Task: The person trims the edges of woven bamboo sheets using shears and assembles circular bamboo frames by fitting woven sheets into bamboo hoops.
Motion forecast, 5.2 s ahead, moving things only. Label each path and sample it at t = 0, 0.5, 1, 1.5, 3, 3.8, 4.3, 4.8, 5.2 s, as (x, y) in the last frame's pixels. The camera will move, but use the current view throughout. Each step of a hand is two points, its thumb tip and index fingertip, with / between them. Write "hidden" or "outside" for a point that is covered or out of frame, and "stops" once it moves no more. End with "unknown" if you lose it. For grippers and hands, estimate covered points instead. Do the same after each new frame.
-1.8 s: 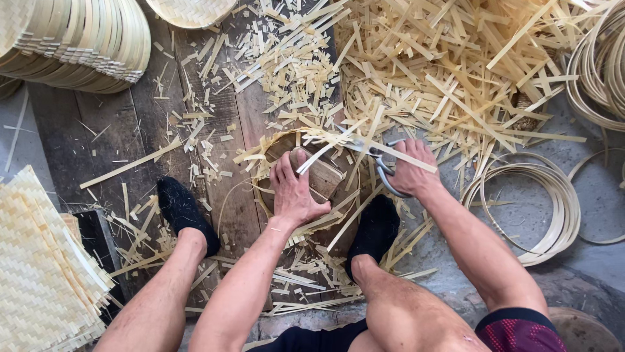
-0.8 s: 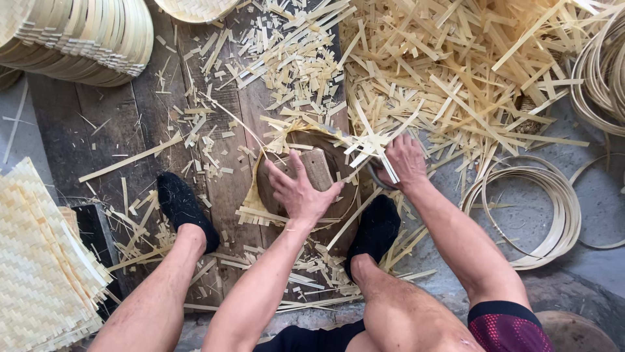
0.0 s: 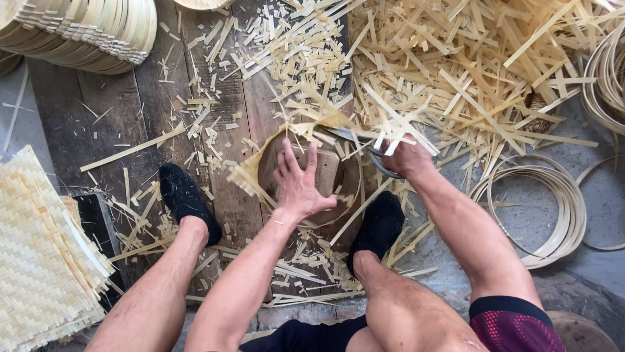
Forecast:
metal shears: (371, 150) (374, 159) (379, 156) (383, 154) (374, 147) (376, 142) (448, 123) stops
left hand: (334, 201)/(312, 140) (324, 216)/(328, 151) (342, 190)/(317, 147) (338, 202)/(332, 155) (334, 214)/(323, 148) (331, 211)/(339, 171) (321, 135)/(313, 130) (330, 133)/(321, 128) (272, 173)/(267, 170)
right hand: (388, 150)/(391, 144) (391, 154)/(395, 143) (378, 156)/(398, 144) (387, 152)/(401, 141) (392, 158)/(401, 135) (386, 148)/(397, 147) (389, 162)/(397, 152) (362, 174)/(367, 177) (362, 183)/(365, 182)

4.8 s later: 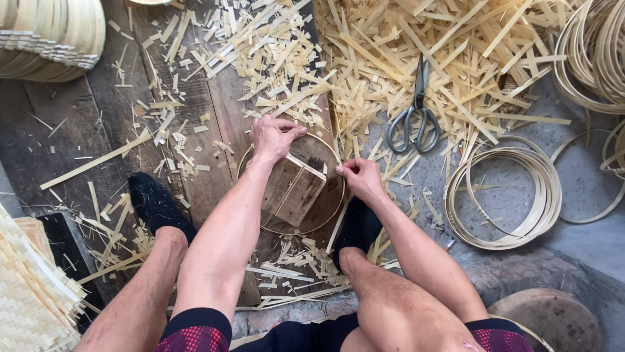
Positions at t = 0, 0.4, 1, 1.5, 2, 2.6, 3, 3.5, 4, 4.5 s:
round wooden mold with block base: (292, 184) (292, 186) (288, 163) (291, 162) (292, 162) (346, 178) (302, 154) (343, 159) (302, 160) (256, 161)
round woven bamboo tray: (292, 183) (292, 185) (289, 162) (293, 161) (268, 136) (259, 151) (196, 150) (279, 159) (277, 153) outside
left hand: (303, 129)/(293, 124) (246, 174)/(241, 171) (257, 195)/(264, 195) (271, 199)/(271, 193) (252, 191)/(247, 169) (205, 154)/(226, 137) (100, 141)/(129, 141) (217, 121)/(228, 129) (318, 211)/(319, 188) outside/(18, 36)
right hand: (339, 168)/(344, 171) (340, 178)/(343, 176) (335, 181)/(333, 186) (339, 181)/(335, 185) (307, 199)/(356, 123) (383, 190)/(368, 155) (343, 160)/(318, 147) (342, 196)/(333, 194) (347, 200)/(343, 193) (361, 187)/(358, 181)

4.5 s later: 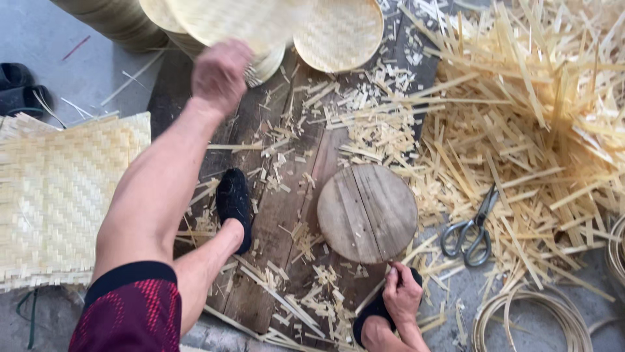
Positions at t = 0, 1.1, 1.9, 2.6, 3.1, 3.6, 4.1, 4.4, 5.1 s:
round woven bamboo tray: (239, 15) outside stops
square woven bamboo sheet: (59, 200) (59, 200) (51, 210) (61, 200) outside (346, 196) (335, 193) (335, 186) (362, 204)
left hand: (240, 49)/(247, 60) (202, 68)/(190, 36) (148, 251)/(136, 231) (126, 228)/(90, 214) outside (316, 259)/(327, 242) (290, 190)/(287, 186) (298, 189)/(293, 183) (435, 268)/(449, 244)
right hand: (393, 269)/(392, 263) (396, 261)/(397, 254) (359, 244)/(355, 247) (369, 243)/(362, 241) (372, 246)/(364, 244) (384, 221)/(383, 215) (376, 218)/(383, 218) (441, 251)/(453, 249) (546, 331)/(557, 307)

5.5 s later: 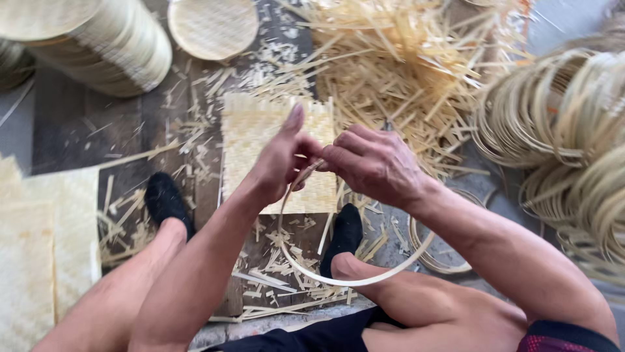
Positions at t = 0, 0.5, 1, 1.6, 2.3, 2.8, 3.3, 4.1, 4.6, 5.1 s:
thin bamboo hoop: (353, 220) (312, 205) (271, 135) (288, 136) (289, 177) (282, 183) (281, 173) (277, 173) (276, 179) (267, 161)
left hand: (290, 113)/(315, 161) (253, 130)/(288, 161) (189, 132)/(207, 132) (188, 130)/(218, 133) (217, 150)/(215, 173) (221, 157)/(225, 173) (212, 155)/(224, 165) (211, 148)/(223, 159) (214, 146)/(225, 162) (220, 163)/(218, 161)
right hand: (325, 166)/(324, 155) (298, 167)/(294, 156) (346, 110)/(341, 99) (361, 110)/(347, 114) (333, 115)/(342, 137) (328, 135)/(325, 154) (338, 131)/(320, 147) (334, 140)/(321, 154) (330, 140)/(331, 158) (313, 158)/(316, 156)

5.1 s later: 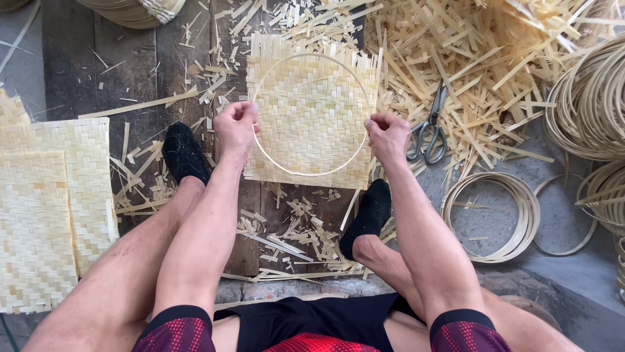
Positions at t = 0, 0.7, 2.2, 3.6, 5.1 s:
square woven bamboo sheet: (311, 112) (311, 112) (313, 129) (312, 147) (307, 158)
thin bamboo hoop: (311, 114) (310, 125) (317, 146) (310, 158) (307, 160)
left hand: (256, 109)/(253, 105) (259, 126)/(255, 114) (317, 93)/(315, 91) (324, 101)/(313, 115) (266, 111)/(268, 141)
right hand: (367, 121)/(371, 118) (362, 128)/(368, 125) (307, 187)/(292, 152) (340, 113)/(353, 116) (320, 93)/(325, 86)

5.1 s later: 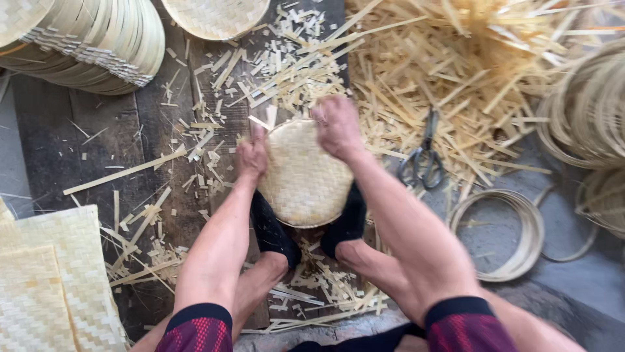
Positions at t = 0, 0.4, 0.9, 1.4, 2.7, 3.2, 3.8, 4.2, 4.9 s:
metal shears: (426, 152) (426, 152) (426, 152) (426, 152) (397, 151) (353, 176) (344, 156) stops
round wooden mold with block base: hidden hidden hidden (307, 156) (281, 165) (293, 170) (291, 169) (288, 174) (286, 176)
square woven bamboo sheet: (305, 173) (319, 158) (305, 161) (305, 159) (282, 160) (293, 169) (292, 168) (288, 174) (285, 176)
thin bamboo hoop: (306, 174) (319, 160) (304, 164) (306, 165) (281, 166) (293, 172) (291, 171) (288, 175) (286, 178)
left hand: (257, 128)/(262, 157) (240, 147)/(243, 161) (254, 143)/(249, 145) (218, 142)/(247, 147) (301, 189)/(298, 136) (316, 199)/(301, 138) (305, 203)/(302, 139) (290, 212)/(312, 150) (311, 194)/(272, 144)
right hand: (312, 109)/(317, 99) (504, 172)/(506, 174) (355, 168)/(356, 166) (381, 152)/(366, 148) (382, 177)/(394, 173) (354, 189)/(375, 179) (355, 162)/(371, 161) (361, 158)/(369, 151) (366, 156)/(375, 146)

